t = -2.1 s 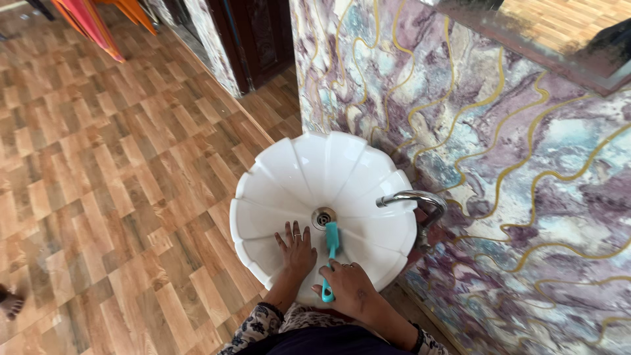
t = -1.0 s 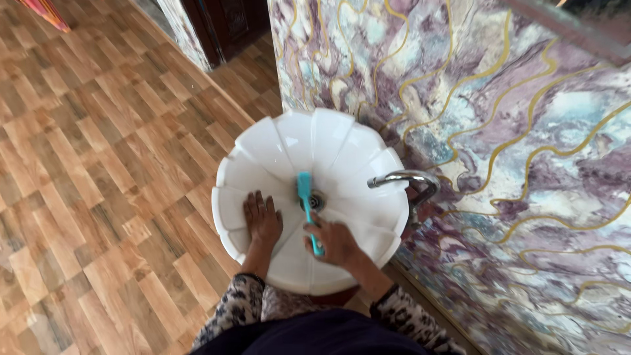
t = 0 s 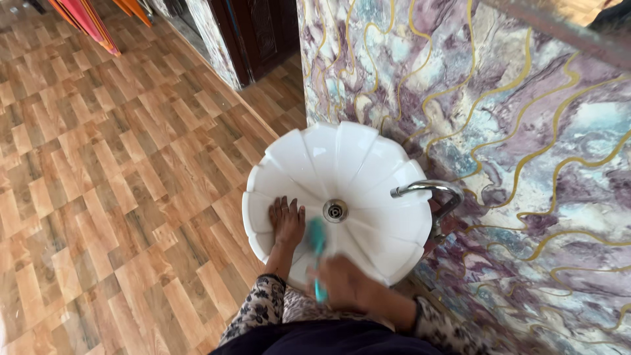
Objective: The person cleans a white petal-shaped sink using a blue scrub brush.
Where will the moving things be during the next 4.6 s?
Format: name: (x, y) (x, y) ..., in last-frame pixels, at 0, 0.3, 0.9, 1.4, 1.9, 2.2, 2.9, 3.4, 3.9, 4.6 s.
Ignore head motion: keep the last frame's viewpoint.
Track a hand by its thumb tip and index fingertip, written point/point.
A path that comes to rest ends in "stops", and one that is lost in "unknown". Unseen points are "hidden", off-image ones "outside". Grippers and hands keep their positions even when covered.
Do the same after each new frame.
turquoise scrub brush: (318, 257) (334, 223) (316, 259) (319, 253) (337, 237) (344, 230) (343, 232) (340, 245) stops
left hand: (302, 208)/(294, 199) (303, 208)/(295, 200) (304, 210)/(295, 202) (303, 209)/(295, 202) (303, 210)/(292, 194) (303, 217)/(292, 197) stops
right hand: (317, 292)/(314, 283) (322, 249)/(328, 244) (319, 284)/(325, 281) (319, 293)/(321, 278) (334, 276)/(336, 259) (335, 273)/(338, 249) (336, 276)/(340, 252) (340, 281)/(339, 258) (344, 277)/(344, 258) (343, 276)/(345, 257)

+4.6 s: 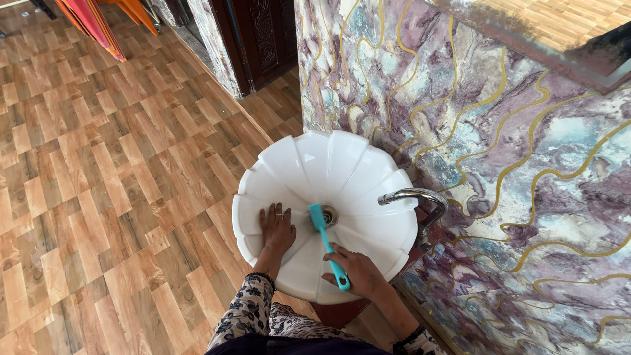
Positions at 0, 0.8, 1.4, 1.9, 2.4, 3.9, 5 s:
turquoise scrub brush: (326, 245) (339, 236) (334, 246) (313, 251) (324, 215) (313, 211) (304, 218)
left hand: (292, 226)/(287, 209) (293, 226)/(287, 208) (306, 227)/(299, 211) (319, 214)/(312, 200) (320, 210)/(317, 193) (301, 193)/(307, 184) (292, 189)/(300, 185)
right hand: (325, 279)/(329, 261) (334, 262)/(337, 248) (333, 271)/(334, 258) (311, 273)/(311, 261) (320, 239)/(320, 228) (306, 234)/(308, 229) (303, 247)/(304, 242)

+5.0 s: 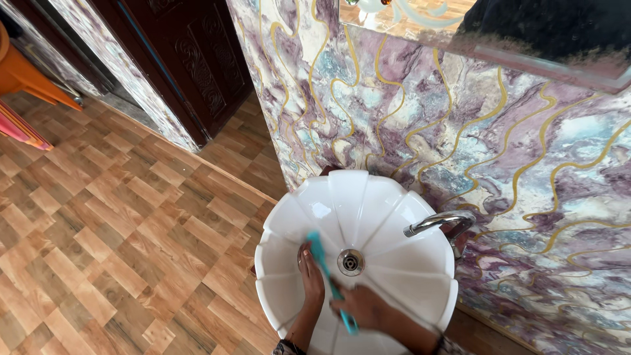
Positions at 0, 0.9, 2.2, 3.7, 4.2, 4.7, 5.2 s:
turquoise scrub brush: (329, 280) (329, 288) (346, 284) (344, 274) (344, 285) (346, 315) (351, 320)
left hand: (305, 252)/(309, 242) (306, 252)/(311, 241) (309, 254)/(315, 244) (317, 255)/(326, 248) (318, 256)/(327, 250) (323, 257)/(332, 251) (325, 257)/(334, 252)
right hand: (340, 313)/(339, 307) (341, 321)/(337, 315) (352, 317)/(344, 305) (343, 302)/(341, 299) (354, 318)/(345, 308) (363, 332)/(350, 332) (366, 334)/(359, 335)

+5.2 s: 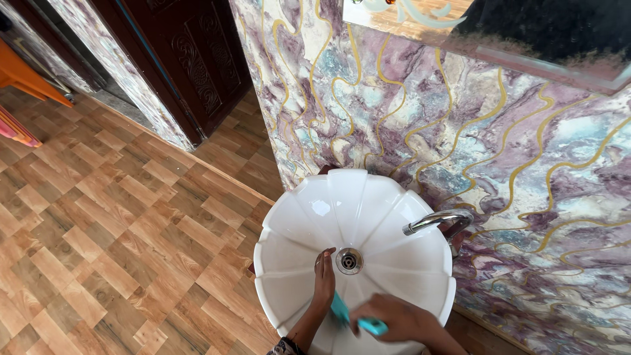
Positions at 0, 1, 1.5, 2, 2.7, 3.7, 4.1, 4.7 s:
turquoise scrub brush: (353, 317) (353, 320) (347, 296) (347, 287) (340, 313) (354, 297) (343, 286) (341, 323)
left hand: (325, 254)/(334, 250) (330, 257)/(336, 252) (330, 258)/(337, 254) (333, 259)/(338, 254) (336, 257)/(346, 256) (339, 265)/(340, 258) (339, 265)/(335, 252) (335, 260)/(329, 249)
right hand: (369, 331)/(361, 332) (367, 333)/(358, 333) (355, 324)/(348, 320) (349, 318)/(344, 310) (350, 338)/(340, 334) (362, 322)/(352, 315) (340, 315)/(338, 306) (353, 347)/(349, 343)

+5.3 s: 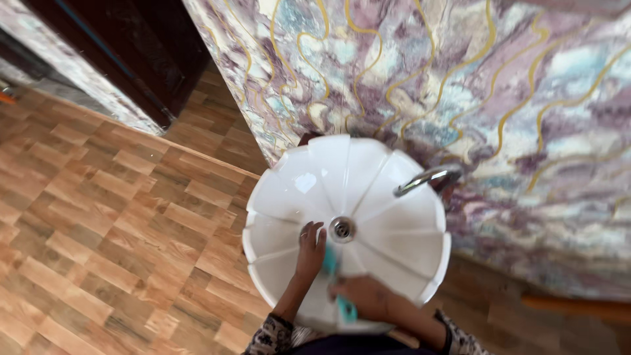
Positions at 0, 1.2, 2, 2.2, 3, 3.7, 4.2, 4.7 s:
turquoise scrub brush: (336, 282) (284, 293) (306, 292) (325, 263) (312, 257) (299, 288) (308, 280) (311, 279)
left hand: (325, 232)/(322, 222) (313, 227)/(311, 217) (310, 223)/(307, 215) stops
right hand: (345, 306)/(336, 298) (275, 314)/(271, 306) (316, 314)/(302, 303) (317, 288)/(313, 278) (311, 282)/(300, 269) (309, 312)/(297, 300) (314, 293)/(298, 278) (320, 293)/(306, 286)

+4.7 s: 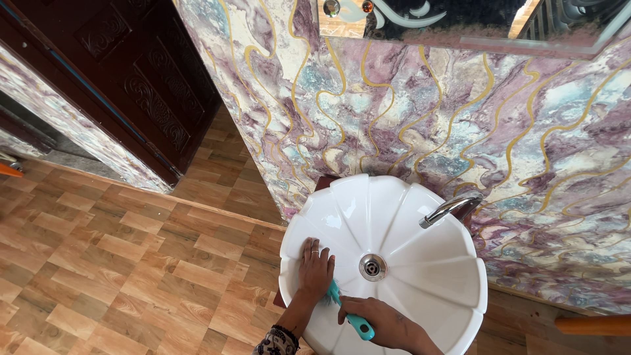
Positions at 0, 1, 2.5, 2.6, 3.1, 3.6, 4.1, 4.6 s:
turquoise scrub brush: (348, 312) (350, 325) (349, 284) (355, 298) (395, 340) (430, 340) (425, 317) (412, 315)
left hand: (332, 258)/(326, 249) (334, 260)/(328, 252) (346, 268)/(341, 257) (346, 267)/(341, 256) (353, 280)/(340, 265) (358, 283)/(349, 274) (364, 284)/(354, 273) (367, 285)/(357, 274)
right hand: (360, 326)/(345, 320) (374, 351)/(358, 340) (344, 308)/(339, 290) (357, 321)/(346, 304) outside/(401, 351) (451, 353)/(436, 350) (444, 336)/(428, 328) (427, 333)/(415, 327)

